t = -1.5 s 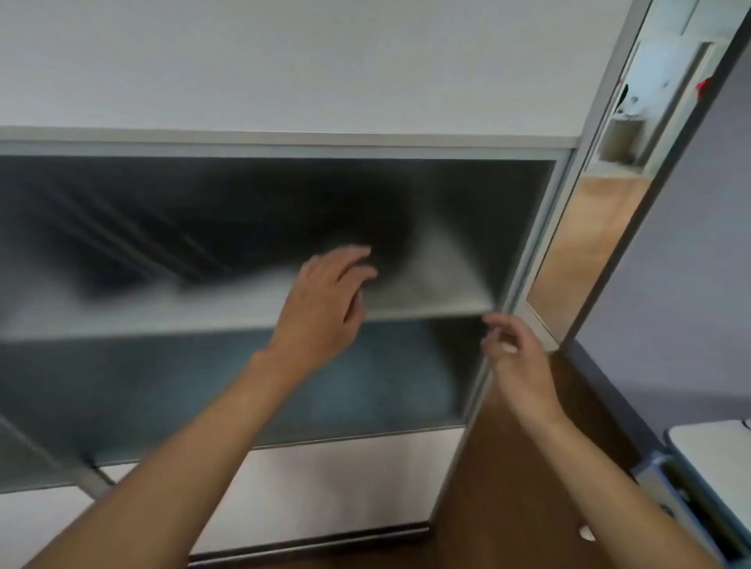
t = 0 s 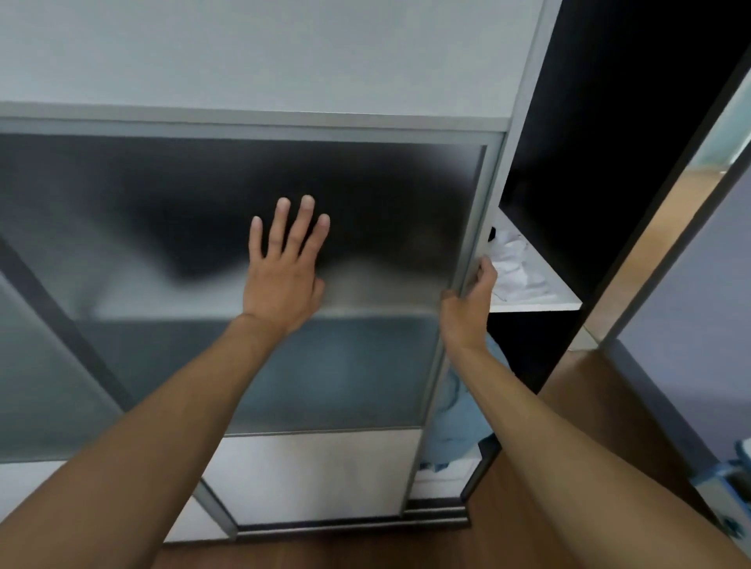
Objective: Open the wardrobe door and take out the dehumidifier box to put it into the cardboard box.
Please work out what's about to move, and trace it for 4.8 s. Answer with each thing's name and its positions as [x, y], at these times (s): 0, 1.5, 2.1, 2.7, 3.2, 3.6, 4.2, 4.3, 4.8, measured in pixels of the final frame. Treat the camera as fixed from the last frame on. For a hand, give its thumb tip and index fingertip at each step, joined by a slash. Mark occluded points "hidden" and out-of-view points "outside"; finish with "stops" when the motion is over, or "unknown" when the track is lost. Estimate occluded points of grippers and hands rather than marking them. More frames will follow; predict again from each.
sliding wardrobe door with frosted glass panel: [264, 282] [156, 301] stops
dehumidifier box with purple lid: hidden [487, 180] [487, 180] [487, 180] [475, 178] [478, 177] [443, 142] [416, 156] [193, 378]
left hand: [309, 278]/[317, 214] [312, 327]/[306, 339] [447, 230]/[454, 229] [481, 145]/[478, 134] [458, 167]/[462, 176] [463, 165]/[464, 166] [423, 111]/[425, 118] [398, 129]/[395, 133] [114, 378]/[128, 376]
right hand: [447, 297]/[476, 260] [460, 331]/[458, 296] [482, 284]/[476, 287] [499, 170]/[506, 169] [485, 172]/[488, 178] [496, 168]/[494, 174] [472, 125]/[461, 128] [445, 139]/[434, 142] [226, 327]/[207, 332]

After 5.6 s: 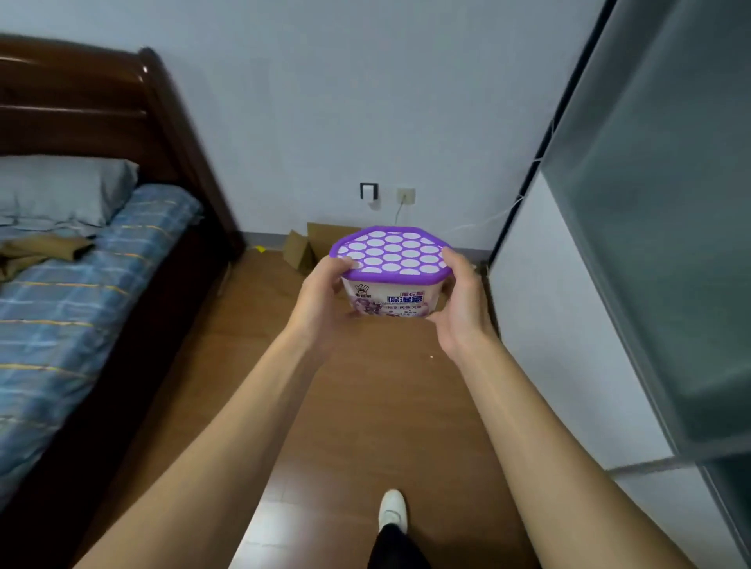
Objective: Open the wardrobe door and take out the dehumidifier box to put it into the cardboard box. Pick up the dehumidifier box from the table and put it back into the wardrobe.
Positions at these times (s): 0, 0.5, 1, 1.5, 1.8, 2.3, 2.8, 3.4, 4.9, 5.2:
dehumidifier box with purple lid: [392, 272] [315, 173] [306, 133] [332, 147] [330, 170] [329, 232] [332, 264] [334, 270] [334, 270] hidden
left hand: [355, 266]/[365, 260] [287, 168]/[293, 172] [286, 123]/[292, 131] [318, 136]/[319, 151] [317, 164]/[317, 175] [318, 230]/[318, 229] [326, 257]/[324, 258] [322, 255]/[322, 256] [339, 366]/[333, 365] [346, 408]/[339, 409]
right hand: [439, 250]/[425, 255] [346, 155]/[336, 163] [329, 121]/[324, 136] [348, 143]/[346, 150] [342, 164]/[342, 172] [337, 228]/[339, 231] [341, 256]/[341, 264] [342, 253]/[342, 257] [244, 280]/[246, 286] [270, 317]/[278, 317]

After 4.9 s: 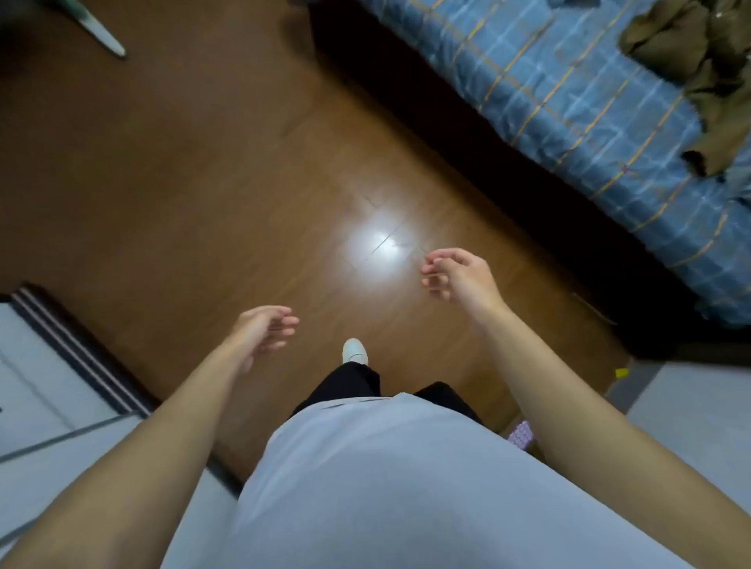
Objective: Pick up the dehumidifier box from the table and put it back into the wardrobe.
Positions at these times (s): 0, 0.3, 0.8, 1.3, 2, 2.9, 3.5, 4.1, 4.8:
left hand: [280, 318]/[292, 315] [227, 294]/[234, 287] [130, 220]/[142, 216] [89, 253]/[107, 254] outside outside outside outside outside
right hand: [438, 265]/[427, 263] [386, 279]/[381, 288] [318, 191]/[317, 197] [67, 24]/[61, 27] outside/[81, 9] outside outside outside outside

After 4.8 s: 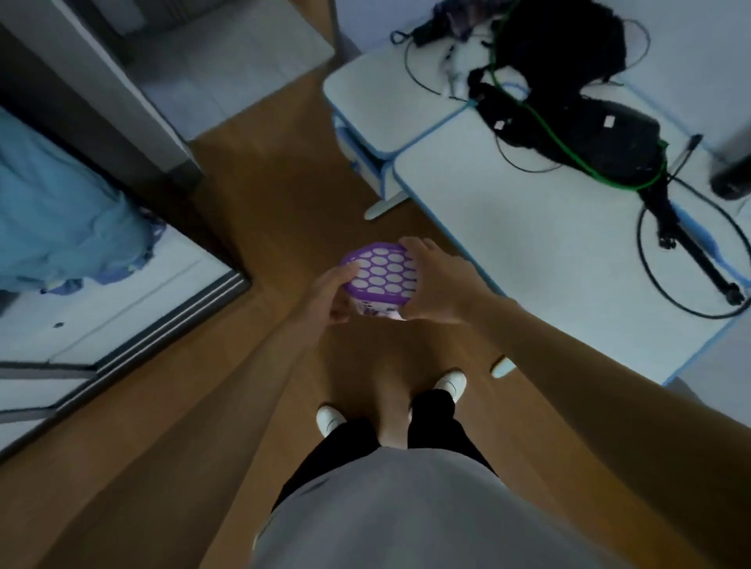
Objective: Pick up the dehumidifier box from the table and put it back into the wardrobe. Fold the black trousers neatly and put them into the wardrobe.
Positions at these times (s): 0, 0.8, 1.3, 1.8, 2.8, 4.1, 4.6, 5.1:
dehumidifier box with purple lid: [383, 280] outside outside outside outside outside stops
left hand: [356, 266]/[361, 275] outside outside outside outside outside outside outside
right hand: [389, 315]/[396, 240] outside outside outside outside outside outside outside

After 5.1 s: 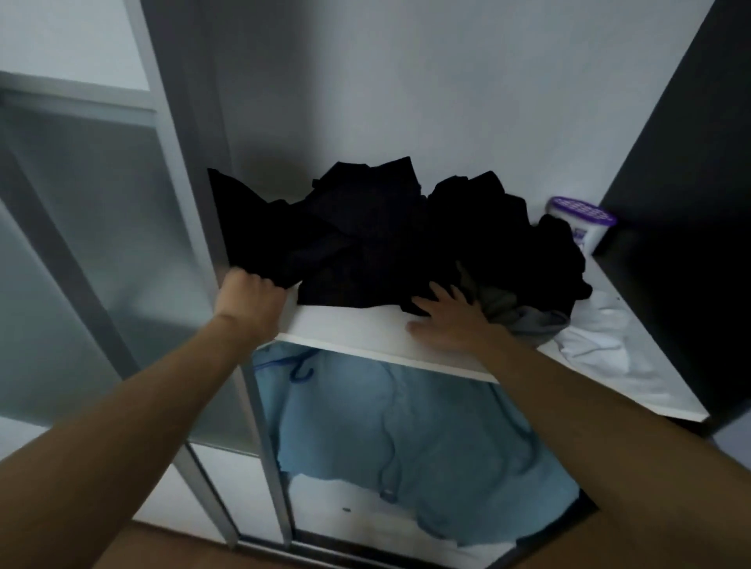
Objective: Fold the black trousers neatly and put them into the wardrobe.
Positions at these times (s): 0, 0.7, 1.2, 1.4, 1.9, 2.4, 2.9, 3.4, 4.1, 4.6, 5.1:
sliding wardrobe door with frosted glass panel: [117, 264] [90, 247] [4, 273] stops
black trousers: [299, 241] [299, 241] [250, 242] [252, 249] [256, 243] [257, 267] [265, 401] outside outside outside outside
left hand: [266, 308]/[260, 309] [197, 303]/[188, 302] [221, 237]/[190, 210] [209, 231]/[190, 231] [221, 244]/[212, 248] [173, 265]/[177, 229] [182, 503]/[221, 486] outside outside outside outside
right hand: [406, 326]/[413, 295] [397, 288]/[415, 289] [310, 242]/[319, 227] [243, 212]/[276, 179] [215, 297]/[226, 305] [273, 259]/[299, 265] [238, 434]/[245, 406] outside outside unknown

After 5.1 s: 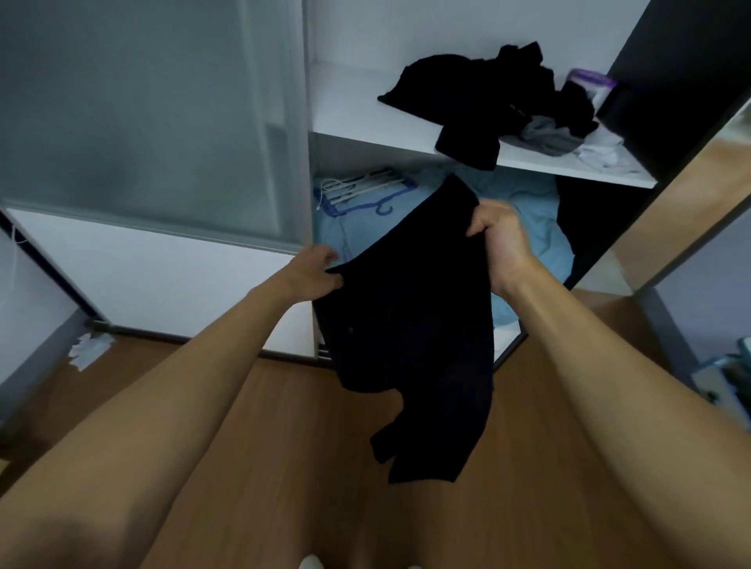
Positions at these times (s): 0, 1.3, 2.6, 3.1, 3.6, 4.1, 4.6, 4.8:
black trousers: [422, 328] [382, 362] [430, 291] [431, 289] [444, 326] [439, 350] [435, 379] [431, 384]
left hand: [336, 279]/[333, 270] [363, 279]/[385, 285] [431, 211]/[413, 204] [414, 242]/[407, 239] [405, 235]/[410, 253] [420, 261]/[413, 268] [390, 305]/[393, 300] [396, 289]/[399, 294]
right hand: [463, 235]/[490, 221] [437, 294]/[430, 278] [495, 213]/[489, 214] [520, 174]/[497, 186] [508, 237]/[493, 245] [490, 299]/[476, 299] [507, 290]/[484, 304] [486, 327]/[472, 328]

